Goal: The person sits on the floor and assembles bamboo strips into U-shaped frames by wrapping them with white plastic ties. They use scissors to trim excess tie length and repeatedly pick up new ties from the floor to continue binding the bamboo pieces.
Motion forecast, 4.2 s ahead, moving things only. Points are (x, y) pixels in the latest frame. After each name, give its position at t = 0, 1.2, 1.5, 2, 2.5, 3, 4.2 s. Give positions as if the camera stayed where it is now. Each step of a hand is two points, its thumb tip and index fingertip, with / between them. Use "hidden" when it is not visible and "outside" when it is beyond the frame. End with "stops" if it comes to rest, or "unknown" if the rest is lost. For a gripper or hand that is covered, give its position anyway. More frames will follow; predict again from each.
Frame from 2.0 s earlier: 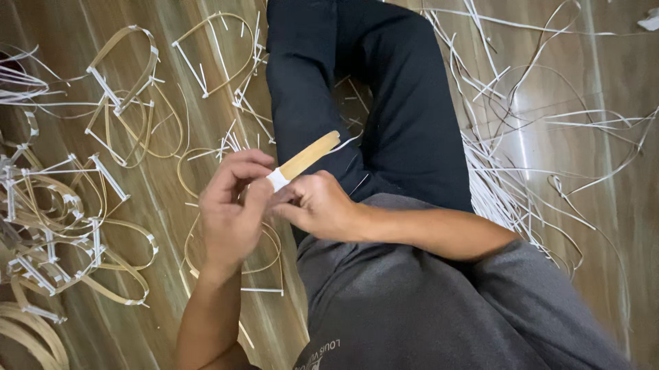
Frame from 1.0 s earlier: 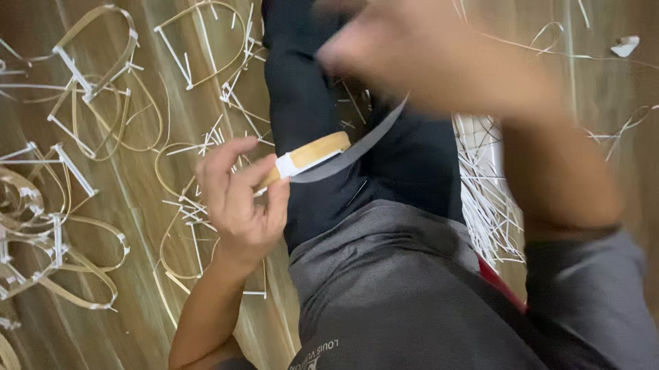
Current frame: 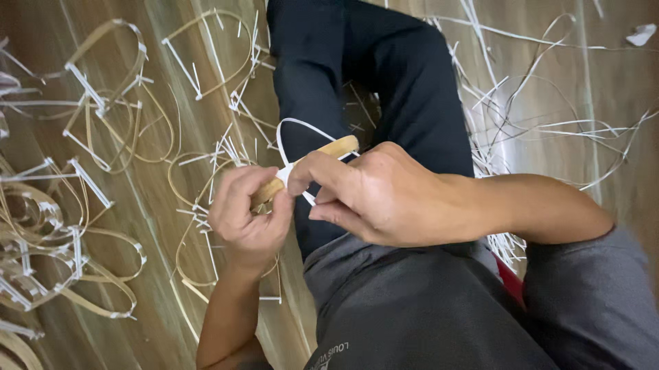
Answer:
U-shaped bamboo frame: (287, 175) (293, 143) (154, 141) (298, 156) (316, 175) (308, 166) (317, 176)
white plastic tie: (288, 121) (426, 70) (317, 106) (507, 276) (563, 242) (525, 296) (470, 311)
left hand: (282, 187)/(267, 172) (296, 159)/(285, 160) (147, 154)/(130, 154) (288, 169)/(272, 154) (319, 182)/(307, 167) (303, 173)/(294, 158) (310, 188)/(297, 175)
right hand: (315, 212)/(299, 180) (361, 166)/(352, 137) (457, 69)/(452, 57) (435, 6)/outside (316, 154)/(307, 120) (339, 180)/(338, 172) (346, 195)/(347, 192)

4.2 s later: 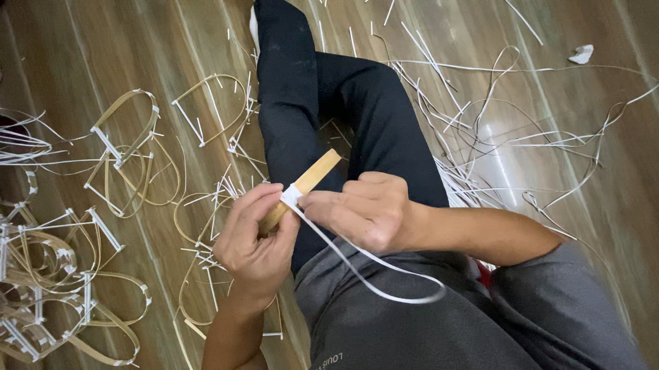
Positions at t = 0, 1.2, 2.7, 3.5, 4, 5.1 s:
U-shaped bamboo frame: (295, 193) (295, 192) (303, 192) (301, 201) (303, 206) (311, 204)
white plastic tie: (432, 298) (444, 305) (430, 333) (443, 322) (428, 343) (469, 342)
left hand: (289, 205)/(276, 193) (291, 206)/(279, 194) (297, 208)/(287, 194) (298, 213)/(286, 198) (298, 221)/(289, 205) (305, 214)/(296, 197)
right hand: (317, 205)/(315, 200) (310, 205)/(309, 197) (310, 205)/(315, 202) (307, 210)/(315, 203) (312, 217)/(313, 214) (331, 216)/(323, 208)

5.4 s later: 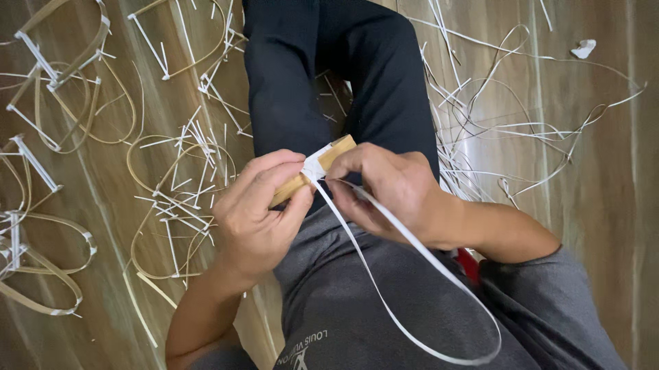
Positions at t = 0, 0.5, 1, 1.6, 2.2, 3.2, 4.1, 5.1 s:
U-shaped bamboo frame: (313, 169) (317, 176) (295, 183) (276, 196) (284, 179) (306, 175) (307, 172) (305, 180)
white plastic tie: (482, 361) (538, 316) (455, 327) (446, 316) (425, 316) (417, 326) (396, 314) (354, 300)
left hand: (306, 182)/(298, 163) (313, 186)/(305, 167) (307, 184)/(297, 167) (290, 193)/(280, 176) (276, 189)/(264, 175) (300, 191)/(291, 170) (299, 185)/(289, 168) (311, 186)/(304, 170)
right hand: (332, 185)/(339, 170) (327, 150)/(339, 127) (305, 169)/(318, 164) (297, 178)/(305, 166) (315, 197)/(315, 191) (320, 190)/(326, 183) (328, 187)/(328, 182) (291, 113)/(285, 85)

